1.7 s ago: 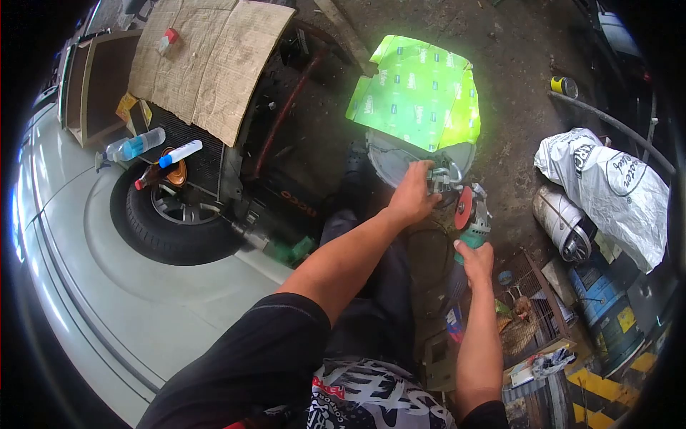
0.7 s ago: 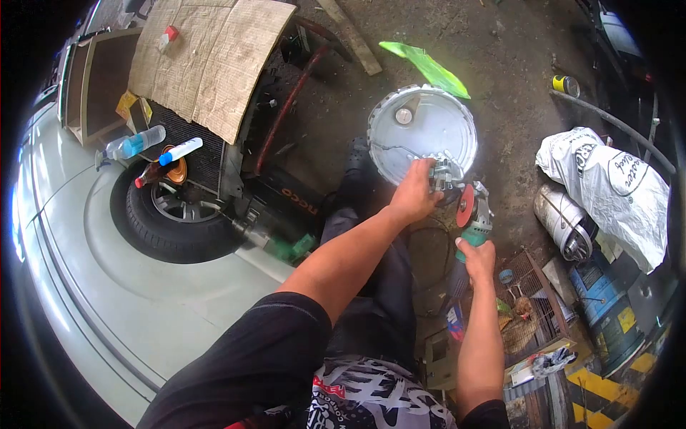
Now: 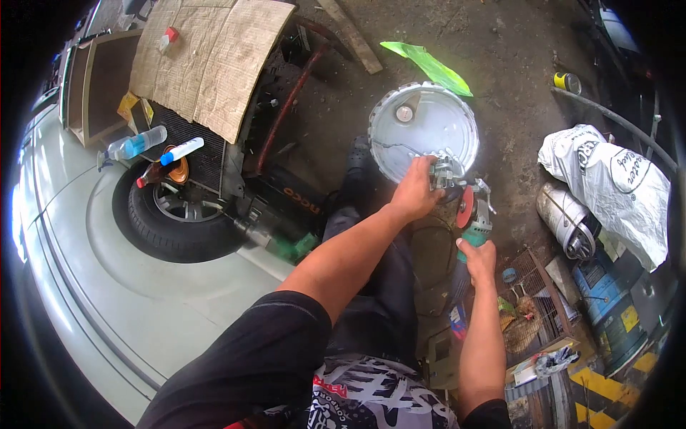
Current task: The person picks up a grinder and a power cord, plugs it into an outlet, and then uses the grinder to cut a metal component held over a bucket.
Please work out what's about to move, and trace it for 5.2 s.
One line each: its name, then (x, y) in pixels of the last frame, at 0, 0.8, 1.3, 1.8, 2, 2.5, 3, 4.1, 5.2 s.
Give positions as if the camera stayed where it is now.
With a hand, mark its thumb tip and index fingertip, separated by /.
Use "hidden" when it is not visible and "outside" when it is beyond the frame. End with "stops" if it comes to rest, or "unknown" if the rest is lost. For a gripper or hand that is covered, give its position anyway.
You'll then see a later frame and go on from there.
green angle grinder with red disc: (475, 230) (475, 229) (480, 252) (483, 259) (487, 266) (493, 277) stops
metal valve assembly with pipes: (445, 173) (445, 173) (443, 174) (464, 185) (452, 188) (448, 187) stops
left hand: (440, 192)/(433, 159) (440, 192)/(431, 159) (437, 193)/(428, 159) (465, 200)/(472, 175) (492, 185)/(468, 174) (477, 196)/(469, 185) (472, 186)/(469, 182) stops
right hand: (461, 241)/(465, 247) (461, 242)/(465, 247) (465, 264)/(469, 269) (470, 271)/(472, 276) (474, 275)/(477, 276) (481, 285)/(483, 284) (480, 284)/(482, 283) (482, 282)/(485, 281) (479, 282)/(484, 277)

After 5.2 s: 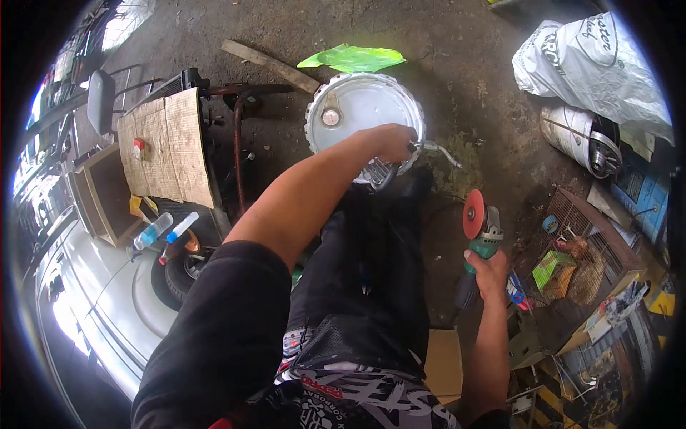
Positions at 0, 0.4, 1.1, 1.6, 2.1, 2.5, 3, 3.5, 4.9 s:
green angle grinder with red disc: (483, 240) (480, 239) (479, 239) (478, 237) (483, 240) (482, 243) (456, 226) (471, 245) (472, 247)
metal valve assembly with pipes: (386, 167) (386, 168) (391, 167) (391, 169) (368, 152) (384, 152) (374, 146) (386, 164) (382, 162)
left hand: (411, 155)/(411, 145) (413, 151)/(405, 147) (412, 148)/(408, 136) (412, 144)/(407, 136) (416, 150)/(403, 145) (380, 146)/(370, 119) (378, 154)/(360, 125) (408, 153)/(404, 145) (408, 144)/(401, 139)
right hand: (468, 253)/(475, 246) (465, 253)/(472, 244) (463, 254)/(471, 243) (463, 250)/(470, 244) (467, 254)/(474, 245) (467, 261)/(475, 252) (444, 246)/(453, 236) (457, 258)/(466, 248) (458, 258)/(466, 251)

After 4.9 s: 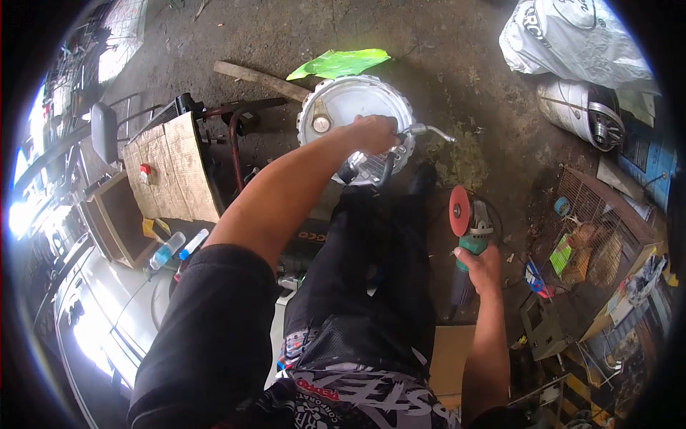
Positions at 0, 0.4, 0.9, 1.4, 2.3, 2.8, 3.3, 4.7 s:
green angle grinder with red disc: (473, 237) (474, 234) (469, 230) (470, 230) (466, 231) (458, 223) (452, 202) (411, 132)
metal valve assembly with pipes: (373, 161) (374, 162) (375, 168) (374, 165) (361, 150) (360, 144) (359, 147) (348, 150)
left hand: (397, 140)/(390, 136) (397, 144)/(394, 135) (395, 143)/(397, 138) (395, 134)/(388, 124) (343, 166)/(347, 164) (339, 165)/(338, 151) (343, 155)/(344, 156) (360, 175)/(334, 129)
right hand: (459, 250)/(468, 242) (460, 249)/(469, 238) (455, 246)/(464, 237) (456, 246)/(462, 239) (453, 249)/(458, 243) (448, 239)/(452, 236) (439, 212)/(444, 207) (400, 143)/(412, 144)

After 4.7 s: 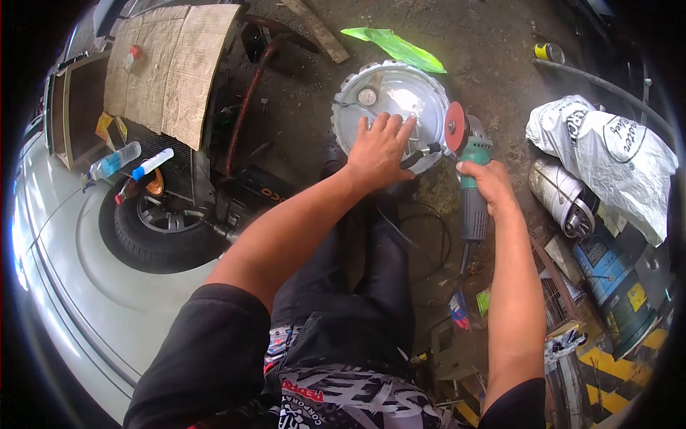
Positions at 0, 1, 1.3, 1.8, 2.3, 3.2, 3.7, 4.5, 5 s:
left hand: (408, 173)/(411, 119) (404, 172)/(405, 125) (404, 172)/(406, 125) (404, 172)/(405, 126) (404, 171)/(405, 125) (404, 170)/(410, 130) (403, 171)/(407, 131) (403, 170)/(405, 132) (407, 173)/(399, 132)

